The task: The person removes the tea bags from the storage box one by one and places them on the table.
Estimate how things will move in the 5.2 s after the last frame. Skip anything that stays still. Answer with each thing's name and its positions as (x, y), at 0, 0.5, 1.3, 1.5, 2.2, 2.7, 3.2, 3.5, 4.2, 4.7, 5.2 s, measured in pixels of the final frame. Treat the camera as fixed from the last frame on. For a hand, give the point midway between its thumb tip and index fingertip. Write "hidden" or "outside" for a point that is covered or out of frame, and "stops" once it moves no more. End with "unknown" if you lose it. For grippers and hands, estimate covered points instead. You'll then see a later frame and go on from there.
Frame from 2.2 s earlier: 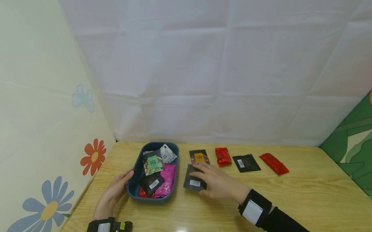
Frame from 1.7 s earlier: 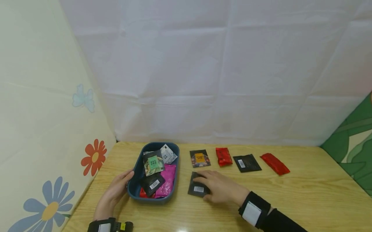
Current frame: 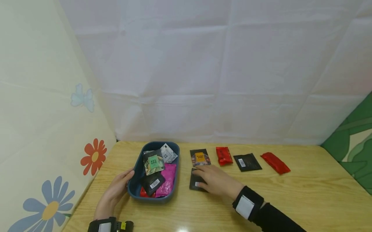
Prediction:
tea sachet with green label: (154, 162) (154, 162) (154, 162) (154, 162) (154, 162) (149, 165) (147, 164) (146, 165) (146, 165) (160, 163) (183, 160)
right hand: (202, 179) (189, 166) (164, 166) (159, 167) (162, 162) (158, 161) (153, 159) (156, 163) (156, 160) (176, 158) (199, 158)

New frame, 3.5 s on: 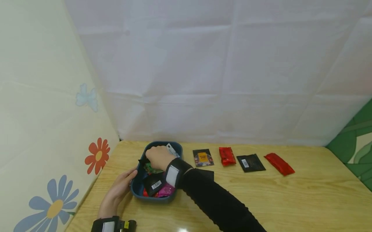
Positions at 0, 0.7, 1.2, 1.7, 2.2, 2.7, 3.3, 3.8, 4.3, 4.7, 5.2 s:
tea sachet with green label: (149, 165) (150, 165) (163, 163) (187, 160) (215, 165) (228, 179) (232, 182) stops
right hand: (159, 163) (159, 159) (179, 158) (202, 158) (230, 162) (246, 173) (249, 181) (250, 179) (254, 178) (249, 176) (237, 169)

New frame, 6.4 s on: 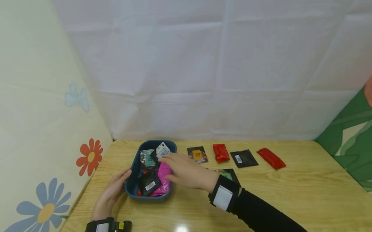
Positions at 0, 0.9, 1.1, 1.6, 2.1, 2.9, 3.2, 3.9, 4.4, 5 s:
black tea sachet with barcode: (149, 182) hidden hidden (144, 186) (144, 187) (146, 181) (146, 179) (144, 176) (158, 176) (176, 179)
right hand: (169, 169) (140, 191) (139, 191) (151, 190) (152, 190) (152, 183) (153, 181) (155, 177) (169, 178) (187, 178)

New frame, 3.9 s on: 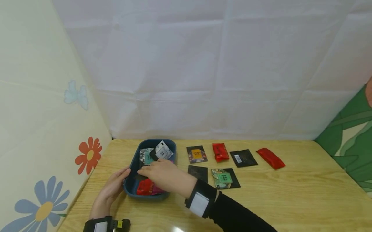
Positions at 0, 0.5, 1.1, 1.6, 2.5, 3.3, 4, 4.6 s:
black tea sachet with barcode: (144, 175) (157, 175) (175, 178) (194, 181) (220, 182) (245, 180) (248, 178) (250, 183)
right hand: (154, 176) (169, 177) (186, 178) (204, 181) (229, 184) (253, 181) (259, 180) (253, 188)

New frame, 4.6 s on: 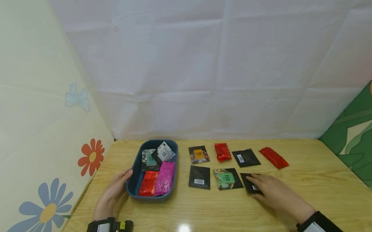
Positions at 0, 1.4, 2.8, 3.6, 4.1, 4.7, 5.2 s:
right hand: (257, 189) (244, 189) (188, 175) (164, 179) (153, 190) (152, 188) (153, 186)

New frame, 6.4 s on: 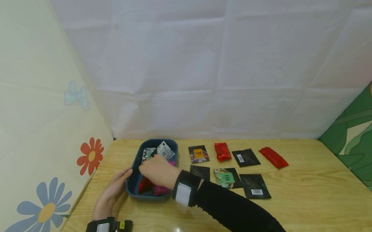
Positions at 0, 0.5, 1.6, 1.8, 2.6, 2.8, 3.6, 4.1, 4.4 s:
long red tea packet: (145, 184) (146, 181) (185, 183) (197, 184) (252, 177) (268, 176) (290, 186) stops
right hand: (153, 175) (156, 172) (198, 181) (210, 182) (266, 177) (281, 176) (305, 176) (305, 178) (306, 180)

